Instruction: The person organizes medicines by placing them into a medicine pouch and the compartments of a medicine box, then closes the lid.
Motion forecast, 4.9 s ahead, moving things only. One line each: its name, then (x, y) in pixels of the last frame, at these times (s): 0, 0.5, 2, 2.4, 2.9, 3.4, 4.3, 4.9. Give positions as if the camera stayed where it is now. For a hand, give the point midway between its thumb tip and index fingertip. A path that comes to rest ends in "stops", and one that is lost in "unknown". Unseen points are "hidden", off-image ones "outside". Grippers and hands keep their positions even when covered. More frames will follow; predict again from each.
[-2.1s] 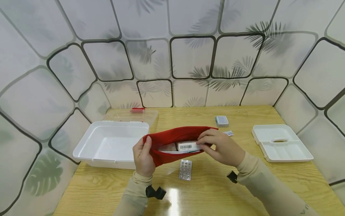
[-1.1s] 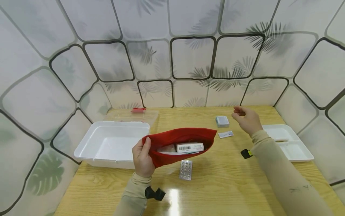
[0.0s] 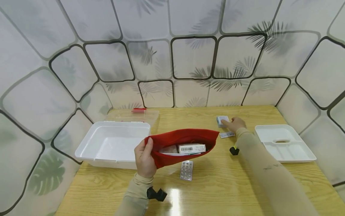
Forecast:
small blue and white medicine carton: (223, 121) (222, 121) (222, 110) (219, 108) (208, 120) (191, 145) (194, 142) (190, 144)
long white medicine carton with barcode: (192, 148) (192, 149) (193, 148) (194, 148) (195, 146) (204, 144) (197, 148) (196, 151)
left hand: (154, 138) (155, 138) (156, 138) (157, 136) (158, 136) (160, 134) stops
right hand: (227, 120) (223, 122) (224, 108) (221, 107) (211, 120) (194, 143) (196, 139) (192, 141)

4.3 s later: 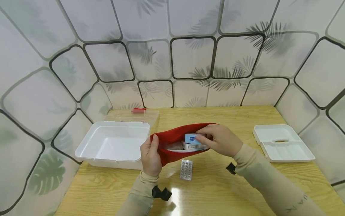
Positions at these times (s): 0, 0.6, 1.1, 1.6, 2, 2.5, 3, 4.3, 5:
red zippered medicine pouch: (181, 143) (180, 143) (181, 143) (183, 144) (184, 143) (186, 143) (193, 142) (198, 139) (193, 131)
small blue and white medicine carton: (194, 140) (189, 142) (191, 140) (193, 140) (192, 139) (195, 139) (200, 136) (205, 130) (200, 125)
left hand: (161, 135) (161, 135) (156, 134) (158, 134) (157, 134) (157, 134) (163, 132) (175, 141) (181, 139)
right hand: (195, 138) (191, 140) (207, 134) (213, 134) (214, 131) (217, 129) (226, 123) (232, 118) (196, 140)

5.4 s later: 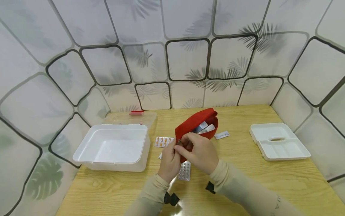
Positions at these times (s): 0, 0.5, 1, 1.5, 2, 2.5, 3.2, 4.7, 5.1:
red zippered medicine pouch: (195, 128) (195, 131) (193, 134) (193, 135) (189, 139) (186, 141) (182, 142) (190, 148) (194, 148)
small blue and white medicine carton: (201, 127) (203, 128) (202, 133) (202, 138) hidden hidden hidden hidden hidden
left hand: (184, 141) (182, 141) (177, 143) (177, 145) (170, 142) (164, 141) (155, 140) (157, 140) (167, 139)
right hand: (179, 145) (179, 147) (177, 153) (182, 153) (191, 148) (200, 144) (217, 131) (215, 132) (219, 132)

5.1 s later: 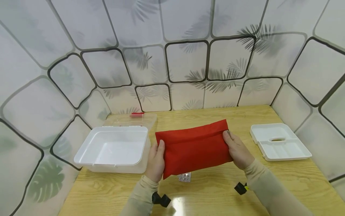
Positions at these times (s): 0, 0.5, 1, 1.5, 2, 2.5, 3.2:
red zippered medicine pouch: (194, 149) (195, 142) (181, 137) (150, 133) (118, 130) (104, 138) (116, 145)
left hand: (167, 140) (175, 145) (158, 137) (124, 130) (91, 129) (79, 134) (98, 140)
right hand: (219, 133) (219, 131) (207, 129) (184, 135) (154, 151) (145, 150) (143, 153)

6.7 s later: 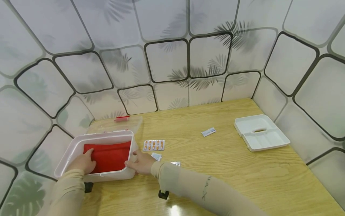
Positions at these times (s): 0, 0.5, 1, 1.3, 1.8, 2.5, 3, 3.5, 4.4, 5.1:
white plastic compartment tray: (261, 132) (261, 132) (261, 132) (261, 132) (260, 131) (250, 129) (225, 118) (195, 120) (181, 136) (181, 137)
right hand: (129, 158) (154, 141) (212, 124) (236, 126) (243, 137) (235, 134) (219, 129) (197, 135) (187, 151) (187, 153)

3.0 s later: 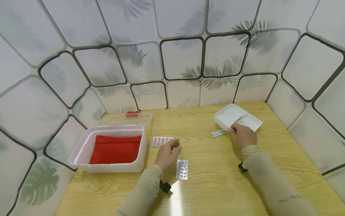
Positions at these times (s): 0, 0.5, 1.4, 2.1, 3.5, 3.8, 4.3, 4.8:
white plastic compartment tray: (238, 119) (207, 119) (192, 135) (192, 136) (193, 138) stops
left hand: (180, 143) (181, 136) (178, 146) (178, 147) (177, 150) (169, 145) (164, 144) (165, 144)
right hand: (230, 131) (207, 135) (196, 150) (196, 152) (194, 155) (194, 154) (194, 143) (192, 140)

